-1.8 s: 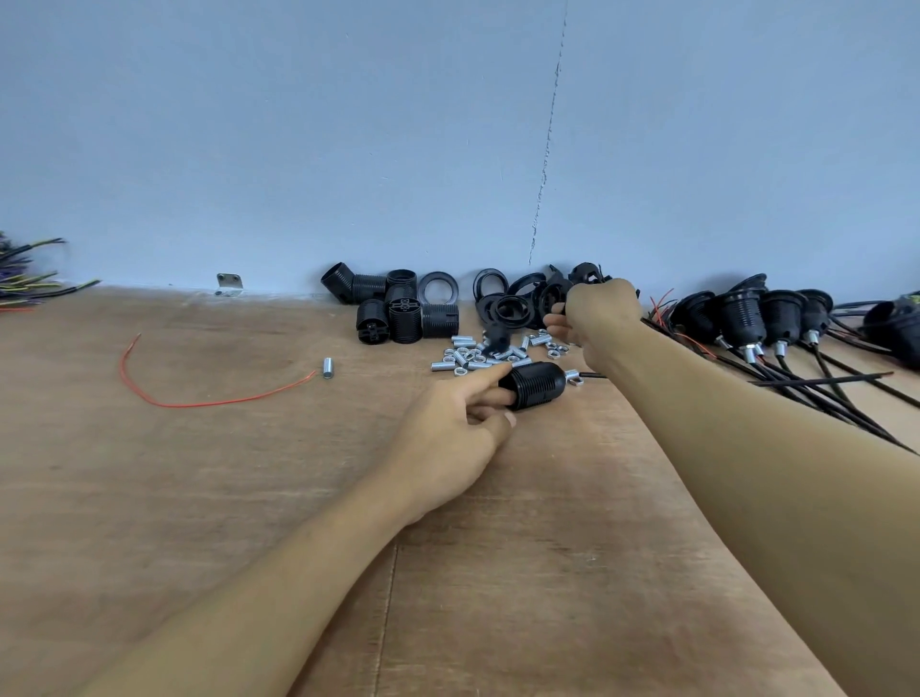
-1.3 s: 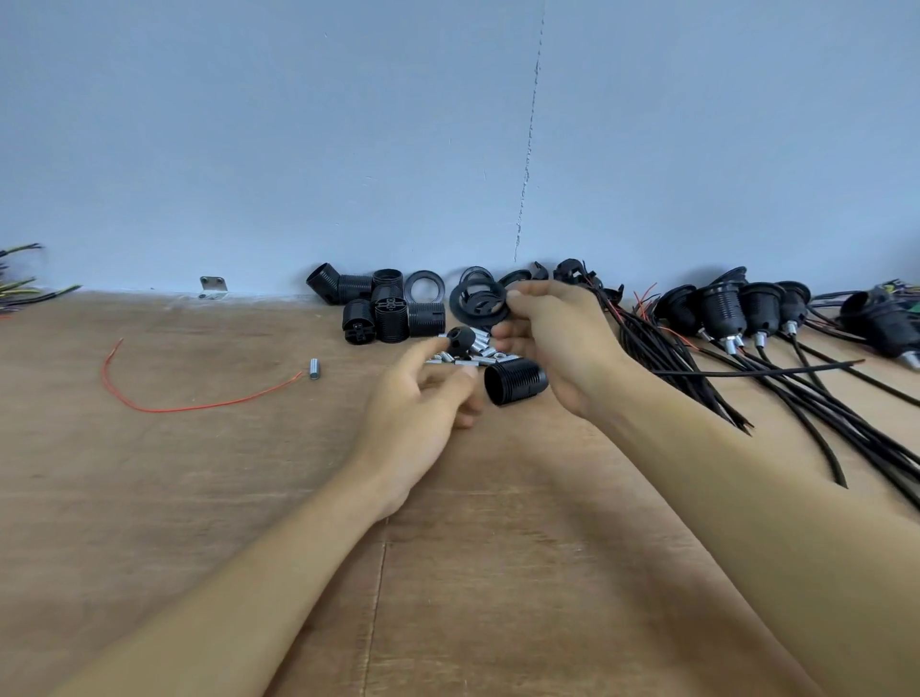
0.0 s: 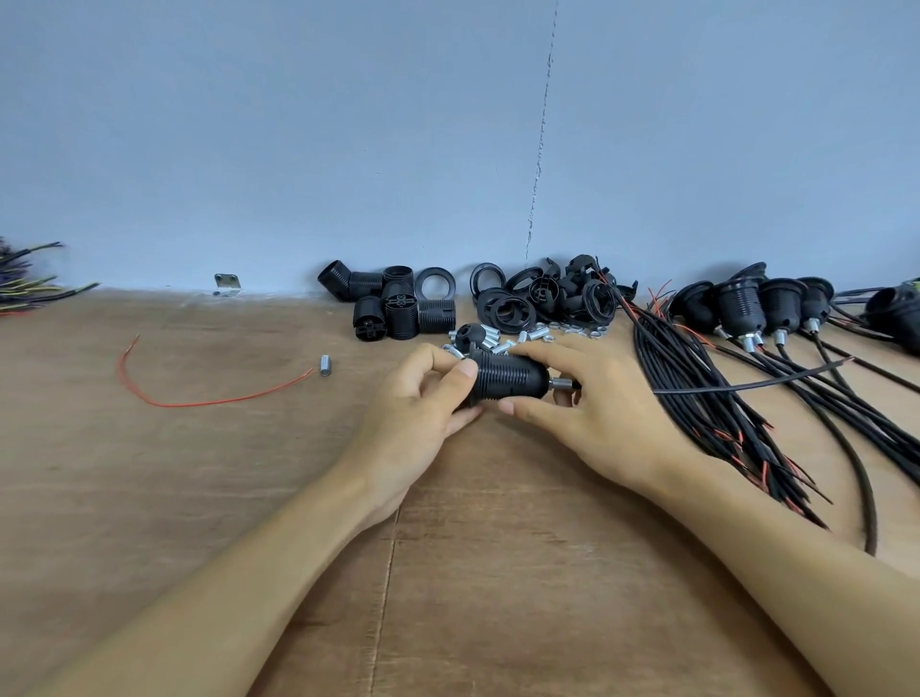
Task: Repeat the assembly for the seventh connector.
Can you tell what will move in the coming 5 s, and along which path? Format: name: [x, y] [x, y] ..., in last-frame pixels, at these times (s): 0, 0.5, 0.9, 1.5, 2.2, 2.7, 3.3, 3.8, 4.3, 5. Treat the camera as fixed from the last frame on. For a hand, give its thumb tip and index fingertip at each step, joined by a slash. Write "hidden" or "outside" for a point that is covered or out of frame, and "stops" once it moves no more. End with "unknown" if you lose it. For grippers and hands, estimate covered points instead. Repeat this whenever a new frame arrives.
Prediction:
black threaded lamp socket with cable: [510, 377] [512, 377] [513, 390] [507, 395] [516, 385] [508, 387] [509, 376] [528, 354] [513, 374] [518, 356]
black plastic flanged ring: [467, 377] [478, 381] [493, 391] [487, 393] [490, 374] [483, 376] [479, 367] [496, 347] [480, 372] [493, 352]
left hand: [467, 365]/[473, 377] [475, 366]/[481, 336] [478, 372]/[492, 345] [474, 388]/[485, 353] [487, 389]/[494, 339] [484, 404]/[498, 347] [483, 402]/[491, 343] [460, 333]/[473, 362] [483, 370]/[481, 328] [485, 382]/[484, 335]
right hand: [502, 402]/[505, 348] [504, 401]/[503, 347] [514, 378]/[515, 364] [518, 378]/[508, 392] [499, 419]/[515, 371] [500, 421]/[514, 375] [504, 400]/[508, 357] [524, 370]/[528, 337] [512, 390]/[511, 356] [513, 374]/[522, 328]

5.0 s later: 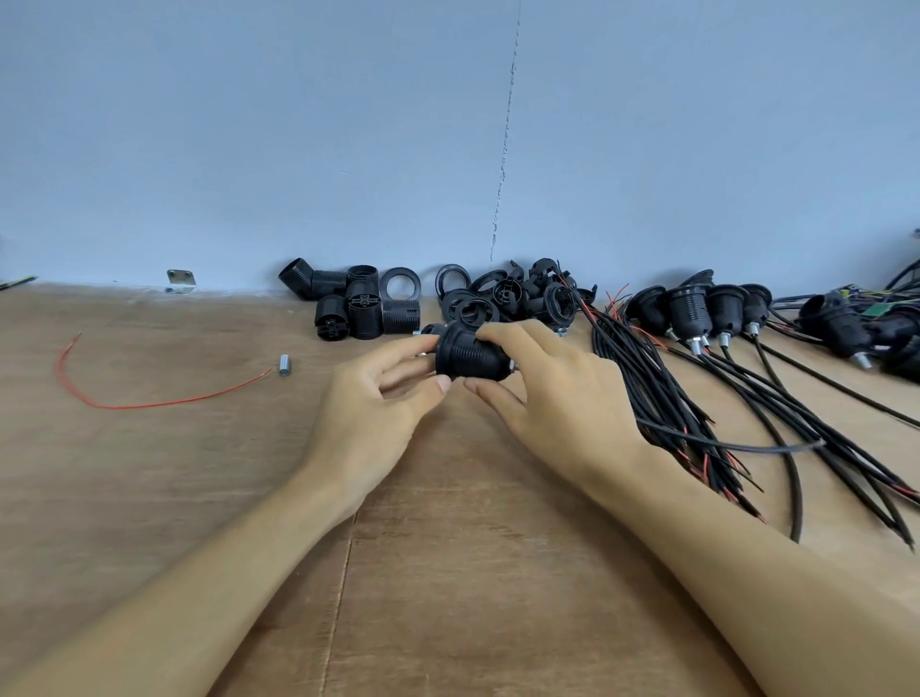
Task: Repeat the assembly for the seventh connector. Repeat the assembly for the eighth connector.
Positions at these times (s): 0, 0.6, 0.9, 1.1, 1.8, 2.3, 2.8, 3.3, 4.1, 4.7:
black threaded lamp socket with cable: [476, 356] [706, 247] [720, 266] [719, 267] [709, 269] stops
black plastic flanged ring: [450, 352] [696, 232] [719, 255] [716, 256] [706, 258] stops
black plastic flanged ring: [559, 305] [559, 305] [559, 305] [559, 305] [559, 301] [463, 354] [445, 405] stops
black domed socket cap: [433, 333] [433, 333] [433, 333] [433, 333] [433, 333] [433, 333] [435, 337] [416, 347] [421, 374] hidden
small silver hex nut: hidden [537, 371] [537, 371] [537, 371] [537, 371] hidden hidden hidden [504, 379] [438, 363]
left hand: [447, 382]/[447, 336] [461, 404]/[476, 399] [464, 403]/[482, 399] [468, 404]/[487, 391] [462, 399]/[481, 391] [427, 379]/[443, 362] [404, 388]/[420, 360] [396, 335]/[420, 335] [409, 367]/[426, 344] [436, 354]/[457, 363]
right hand: [475, 374]/[484, 329] [696, 299]/[717, 246] [688, 300]/[701, 280] [670, 310]/[690, 277] [556, 311]/[563, 306] [460, 370]/[481, 374] [430, 340]/[441, 318] [418, 348]/[416, 330] [507, 377]/[503, 377] [443, 372]/[432, 333]

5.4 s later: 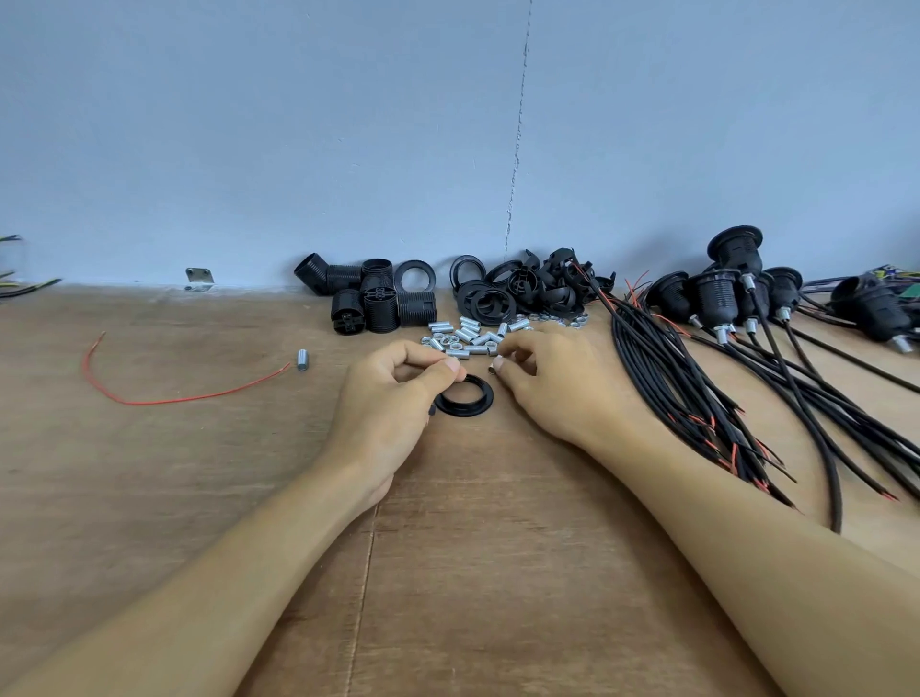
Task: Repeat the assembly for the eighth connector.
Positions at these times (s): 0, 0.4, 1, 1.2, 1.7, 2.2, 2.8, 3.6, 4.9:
black domed socket cap: hidden hidden [414, 397] hidden hidden hidden hidden [398, 386] [406, 387]
small silver hex nut: [459, 366] [464, 370] [440, 345] [449, 350] [446, 341] [456, 346] [461, 348] [461, 356] [460, 358]
short silver threaded tube: [496, 362] [493, 369] [459, 354] [458, 354] [459, 343] [469, 349] [470, 349] [466, 358] [465, 359]
left hand: [456, 359]/[456, 366] [464, 366]/[460, 362] [442, 351]/[446, 338] [451, 358]/[453, 342] [446, 346]/[445, 324] [456, 352]/[462, 323] [463, 358]/[467, 332] [460, 365]/[466, 341] [461, 371]/[457, 323]
right hand: [498, 354]/[497, 349] [497, 363]/[494, 358] [468, 360]/[469, 352] [465, 358]/[465, 351] [464, 350]/[458, 340] [481, 307]/[473, 380] [477, 330]/[471, 353] [472, 334]/[477, 378] [466, 344]/[472, 373]

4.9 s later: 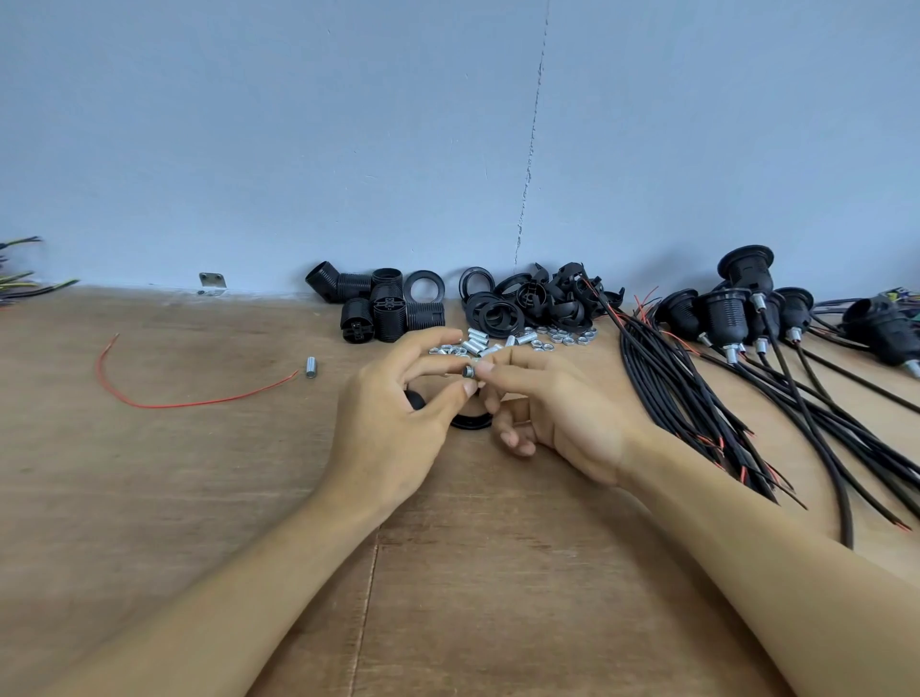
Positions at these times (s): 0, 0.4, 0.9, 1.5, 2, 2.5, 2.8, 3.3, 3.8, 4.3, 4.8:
black domed socket cap: [414, 400] [411, 399] [418, 402] [414, 414] [436, 384] [440, 383] [446, 382] [446, 386] [449, 385] stops
small silver hex nut: [469, 372] [469, 368] [477, 374] [464, 379] [453, 383] [454, 383] [463, 379] [461, 385] [464, 382] [468, 377] [475, 383]
left hand: [469, 384]/[467, 337] [464, 383]/[461, 339] [473, 386]/[475, 342] [412, 363]/[431, 365] [423, 382]/[421, 351] [435, 374]/[424, 349] [443, 375]/[439, 353] [446, 377]/[443, 358] [448, 375]/[439, 358] [452, 373]/[446, 363] [461, 378]/[464, 373]
right hand: [474, 357]/[479, 386] [477, 362]/[482, 381] [486, 339]/[482, 392] [481, 369]/[483, 374] [468, 387]/[469, 380] [464, 376]/[473, 393] [475, 349]/[489, 397] [473, 362]/[486, 404] [472, 368]/[489, 408] [483, 353]/[493, 397] [489, 355]/[514, 404]

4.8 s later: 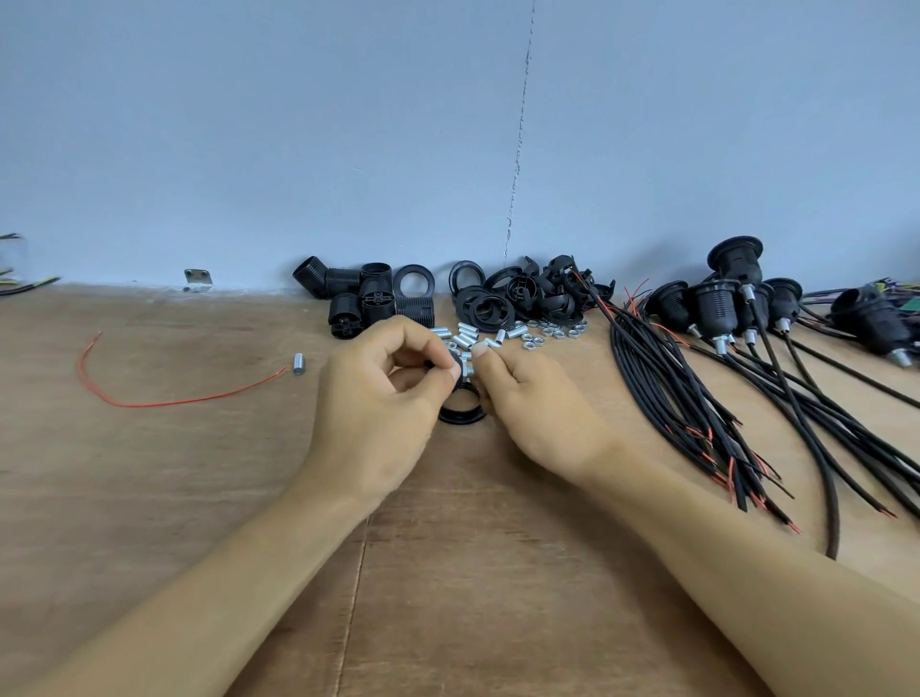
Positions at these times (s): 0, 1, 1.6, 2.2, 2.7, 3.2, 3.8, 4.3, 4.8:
black domed socket cap: [438, 372] [460, 391] [454, 380] [459, 385] [462, 389] [464, 394] [442, 385] [443, 384] [437, 375]
short silver threaded tube: [467, 369] [482, 387] hidden hidden hidden hidden hidden hidden hidden
black cable with red wire ends: hidden hidden hidden hidden [680, 434] [532, 355] [553, 297] [559, 294] [554, 282]
left hand: [449, 372]/[451, 367] [465, 405]/[457, 401] [483, 396]/[462, 360] [486, 405]/[475, 369] [488, 409]/[478, 371] [496, 416]/[482, 377] [477, 405]/[456, 367] [476, 402]/[458, 363] [477, 380]/[451, 334]
right hand: [477, 349]/[503, 398] [487, 352]/[501, 397] [634, 360]/[636, 356] [640, 357]/[648, 352] [641, 329]/[642, 321] [544, 305]/[547, 304] [566, 272]/[560, 252] [570, 279]/[568, 260] [564, 268]/[569, 256]

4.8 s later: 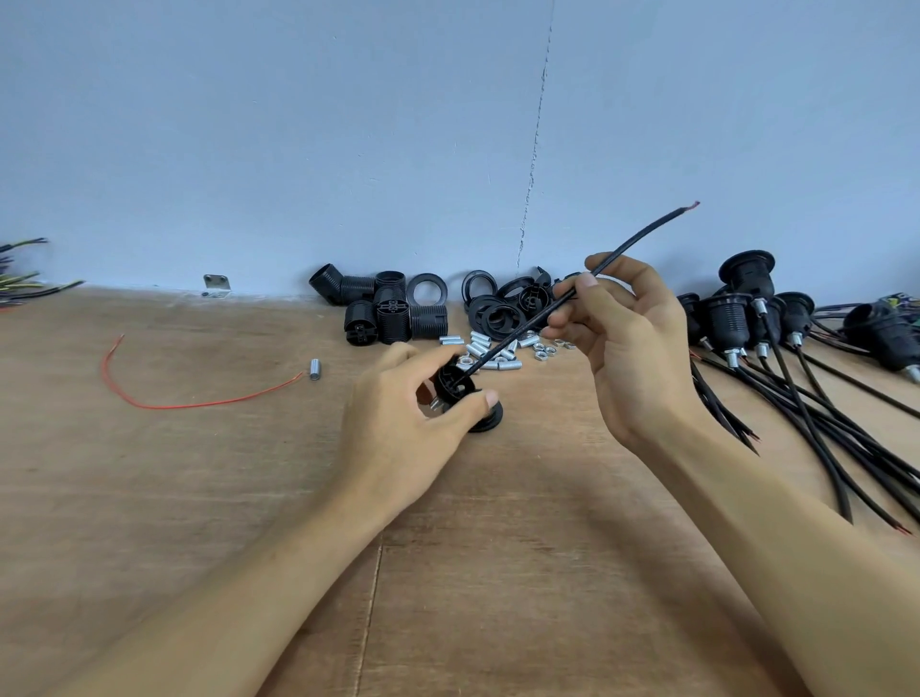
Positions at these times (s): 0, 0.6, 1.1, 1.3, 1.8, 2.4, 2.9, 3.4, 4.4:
black domed socket cap: [453, 384] [485, 358] [468, 371] [407, 353] [460, 359] [477, 360] [512, 377] [516, 396] [533, 382]
small silver hex nut: hidden [496, 376] [485, 377] [424, 355] [483, 362] hidden hidden hidden hidden
short silver threaded tube: hidden [502, 381] [492, 380] [432, 355] [492, 362] [503, 363] hidden hidden hidden
black cable with red wire ends: [569, 295] [445, 270] [394, 367] [491, 362] [608, 361] [642, 382] [670, 376] [664, 376] [677, 390]
left hand: [492, 390]/[467, 343] [478, 342]/[490, 319] [457, 350]/[465, 362] [406, 337]/[413, 346] [460, 362]/[451, 339] [464, 371]/[462, 340] [465, 395]/[469, 376] [476, 402]/[482, 386] [432, 332]/[436, 308]
right hand: [579, 281]/[585, 270] [491, 317]/[476, 303] [502, 359]/[482, 365] [562, 352]/[540, 355] [658, 335]/[652, 351] [480, 357]/[482, 358] [510, 357]/[513, 371] [511, 370]/[509, 385] [513, 370]/[501, 364]

